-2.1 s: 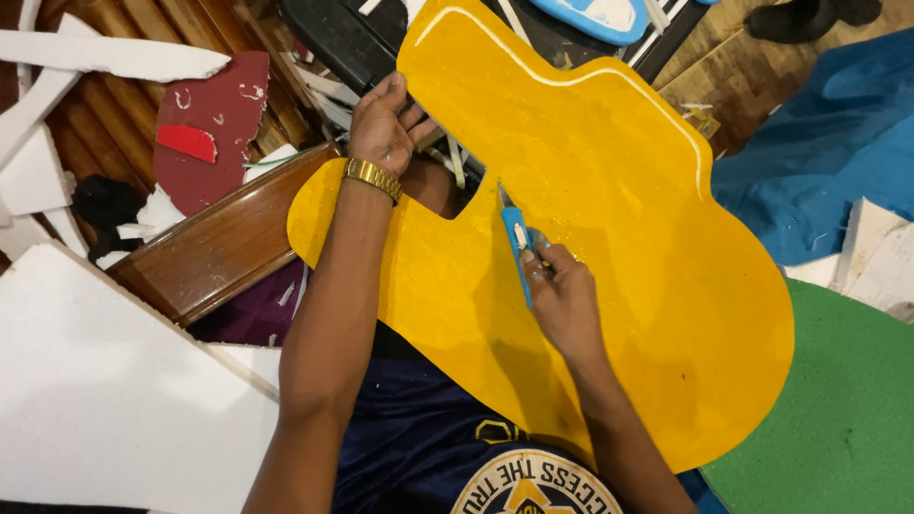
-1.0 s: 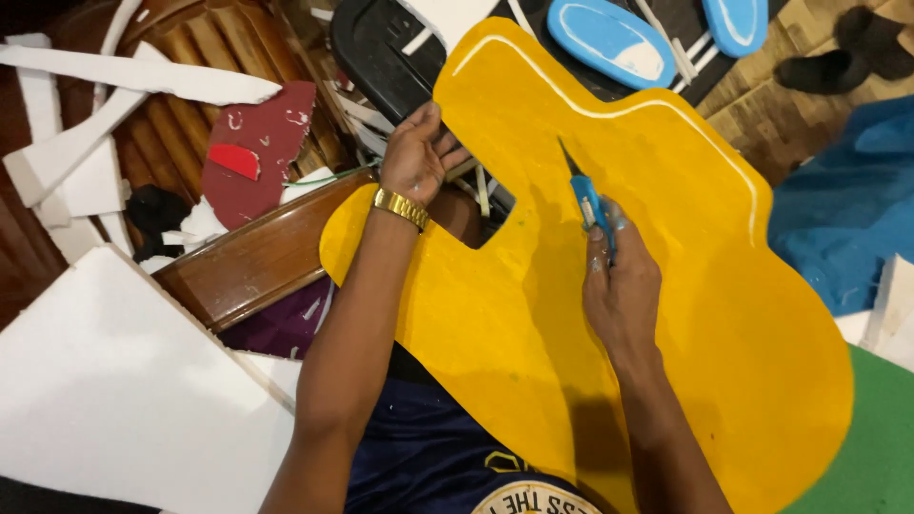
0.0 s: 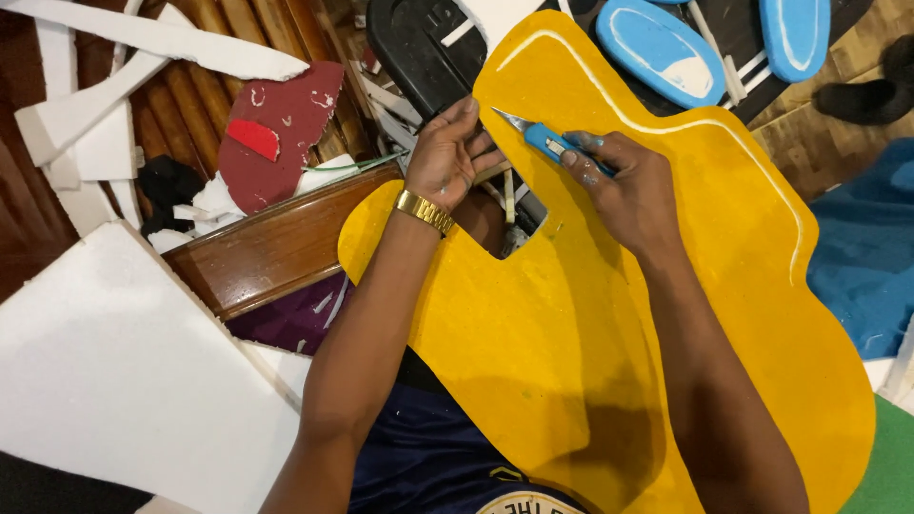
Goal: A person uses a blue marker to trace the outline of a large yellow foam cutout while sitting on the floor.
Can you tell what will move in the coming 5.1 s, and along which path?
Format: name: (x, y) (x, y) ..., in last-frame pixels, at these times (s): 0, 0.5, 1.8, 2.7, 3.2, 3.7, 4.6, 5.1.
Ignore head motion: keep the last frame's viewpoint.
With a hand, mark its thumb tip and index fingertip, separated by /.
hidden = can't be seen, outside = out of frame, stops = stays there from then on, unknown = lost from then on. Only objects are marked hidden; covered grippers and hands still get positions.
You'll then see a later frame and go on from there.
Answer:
blue utility knife: (551, 144) (554, 150) (568, 160) (568, 152) (576, 162) (601, 189) (617, 218) (616, 225)
right hand: (568, 156)/(569, 146) (574, 166)/(573, 147) (588, 175)/(584, 156) (588, 165)/(587, 148) (597, 175)/(596, 155) (622, 202)/(622, 189) (637, 232)/(632, 208) (637, 240)/(636, 219)

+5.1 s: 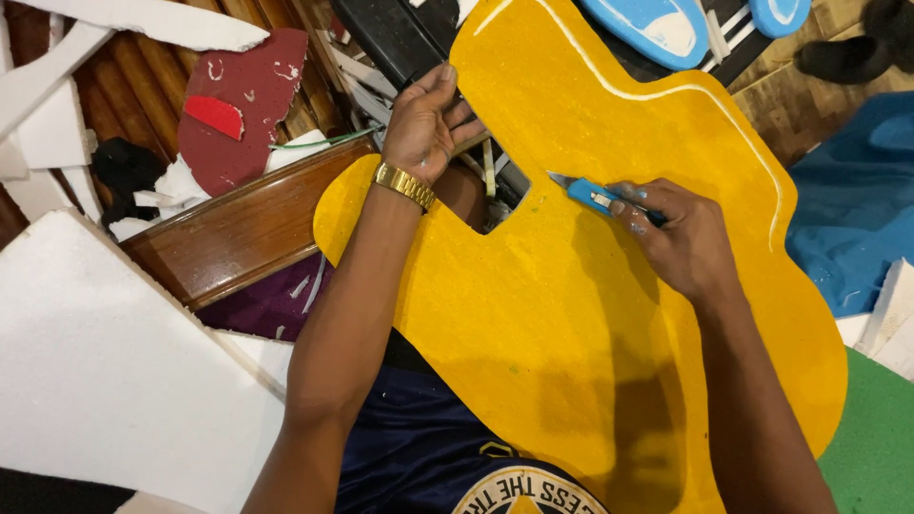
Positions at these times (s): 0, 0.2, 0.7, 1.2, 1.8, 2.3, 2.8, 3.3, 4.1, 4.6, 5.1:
large yellow foam cutout: (606, 281) (601, 282) (600, 282) (600, 281) (599, 283) (595, 283) (592, 284) (586, 286) (591, 283) (585, 278) (585, 278)
blue utility knife: (596, 197) (594, 202) (587, 218) (573, 239) (570, 250) (558, 243) (533, 139) (521, 150) (579, 201) (583, 220) (581, 220)
left hand: (447, 77)/(463, 64) (447, 78)/(462, 65) (447, 79)/(461, 68) (447, 79)/(461, 70) (446, 79)/(462, 67) (446, 80)/(459, 70) (443, 77)/(453, 73) (445, 80)/(455, 75) (444, 76)/(457, 72) (443, 73)/(454, 65) (444, 73)/(445, 49)
right hand: (617, 211)/(616, 190) (615, 219)/(612, 200) (609, 236)/(606, 223) (586, 258)/(592, 247) (582, 272)/(587, 259) (570, 264)/(571, 247) (516, 162)/(544, 170) (522, 190)/(536, 179) (573, 214)/(592, 190) (584, 231)/(593, 218) (582, 231)/(594, 215)

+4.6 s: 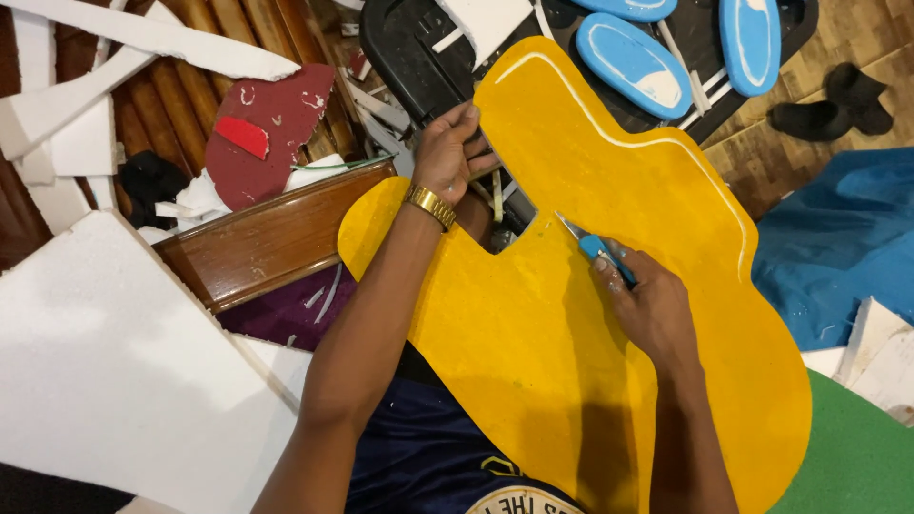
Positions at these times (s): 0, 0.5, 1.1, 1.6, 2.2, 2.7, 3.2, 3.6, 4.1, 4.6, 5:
large yellow foam cutout: (594, 307) (596, 306) (593, 309) (589, 308) (584, 312) (588, 317) (593, 316) (596, 312) (686, 265) (662, 194) (656, 190)
blue utility knife: (598, 253) (598, 252) (575, 175) (562, 195) (567, 183) (553, 152) (529, 104) (655, 16) (603, 106) (483, 129) (467, 127)
left hand: (473, 108)/(480, 101) (474, 109)/(475, 87) (477, 111)/(472, 85) (476, 108)/(475, 84) (477, 110)/(477, 85) (473, 112)/(471, 91) (471, 113)/(470, 94) (474, 107)/(475, 95) (440, 53)/(449, 40) (414, 111)/(413, 87) (419, 114)/(413, 88)
right hand: (601, 263)/(607, 251) (600, 263)/(608, 248) (550, 199)/(571, 185) (545, 227)/(568, 227) (559, 210)/(573, 206) (543, 177)/(555, 159) (516, 128)/(528, 118) (619, 28)/(644, 23) (606, 134)/(611, 103) (488, 158)/(496, 116) (473, 152)/(483, 112)

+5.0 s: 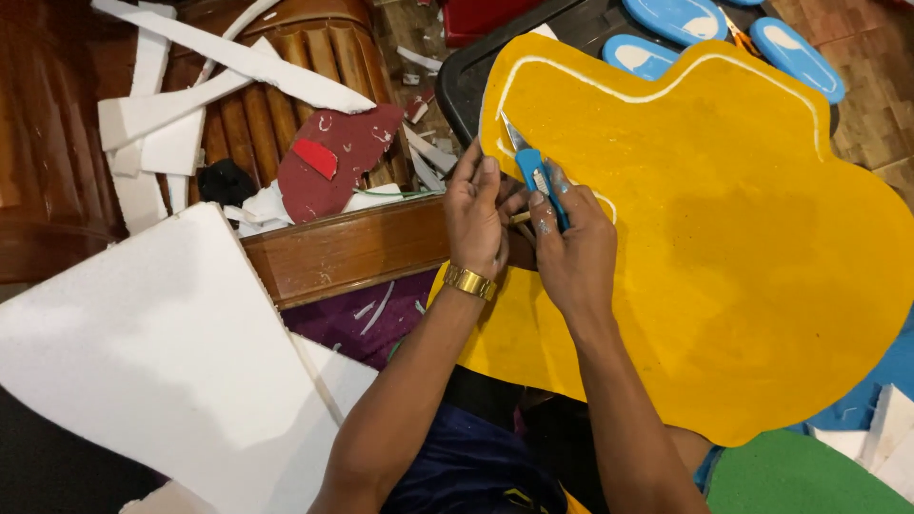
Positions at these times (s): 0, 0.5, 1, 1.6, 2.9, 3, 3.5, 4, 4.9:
blue utility knife: (536, 176) (533, 171) (528, 180) (541, 182) (540, 192) (541, 190) (560, 179) (570, 184) (549, 91)
right hand: (539, 197)/(550, 166) (533, 194)/(546, 163) (529, 203)/(541, 169) (542, 210)/(549, 179) (550, 218)/(553, 184) (550, 214)/(554, 181) (560, 207)/(568, 175) (563, 213)/(575, 176) (524, 119)/(546, 114)

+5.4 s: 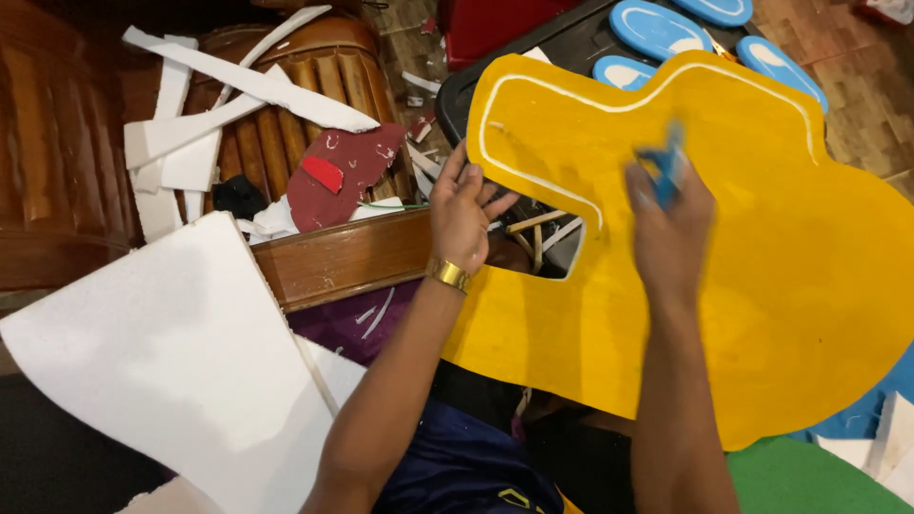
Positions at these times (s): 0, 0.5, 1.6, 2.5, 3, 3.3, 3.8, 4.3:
large yellow foam cutout: (693, 254) (699, 277) (765, 235) (747, 259) (704, 268) (689, 270) (727, 281) (685, 274)
blue utility knife: (668, 168) (762, 473) (882, 400) (855, 414) (851, 384) (837, 405) (857, 445) (878, 479)
left hand: (475, 169)/(469, 142) (482, 173)/(480, 149) (428, 169)/(422, 150) (586, 257)/(568, 256) (617, 215)/(596, 228) (612, 202)/(613, 212) (614, 199)/(588, 211) (571, 205)/(569, 215)
right hand: (631, 176)/(636, 166) (743, 456)/(741, 441) (886, 388)/(863, 372) (841, 391)/(825, 372) (829, 366)/(810, 345) (812, 387)/(799, 365) (835, 426)/(821, 408) (860, 455)/(846, 452)

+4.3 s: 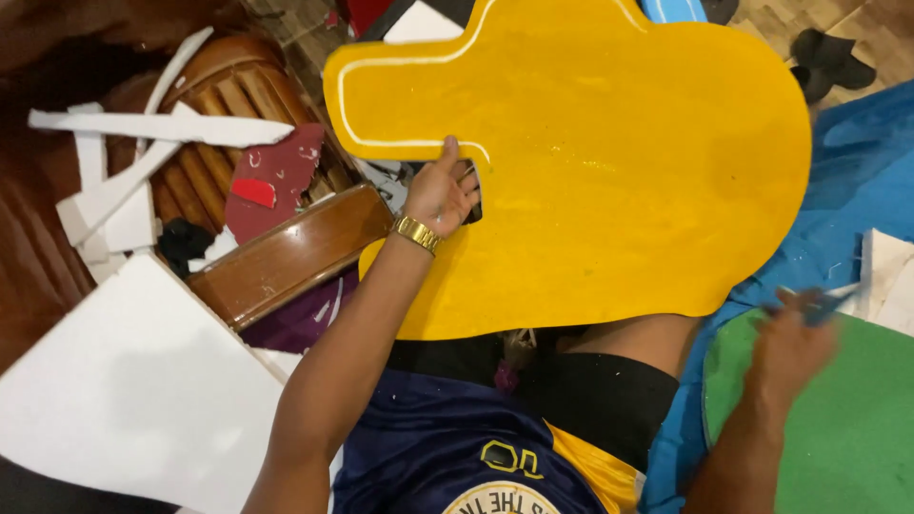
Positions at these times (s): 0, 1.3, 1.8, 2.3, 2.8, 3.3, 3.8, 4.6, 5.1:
large yellow foam cutout: (586, 171) (572, 158) (574, 157) (580, 155) (579, 154) (577, 154) stops
blue utility knife: (821, 307) (524, 182) (523, 186) (521, 187) (519, 189) (514, 193) (511, 199) (513, 212) (513, 226)
left hand: (449, 139)/(466, 152) (446, 136)/(451, 159) stops
right hand: (798, 289)/(789, 291) (533, 189)/(532, 188) (531, 196)/(530, 192) (529, 199)/(529, 194) (527, 202)/(527, 195) (524, 205)/(524, 197) (520, 213)/(521, 206) (522, 231)/(524, 210) (521, 244)/(527, 222)

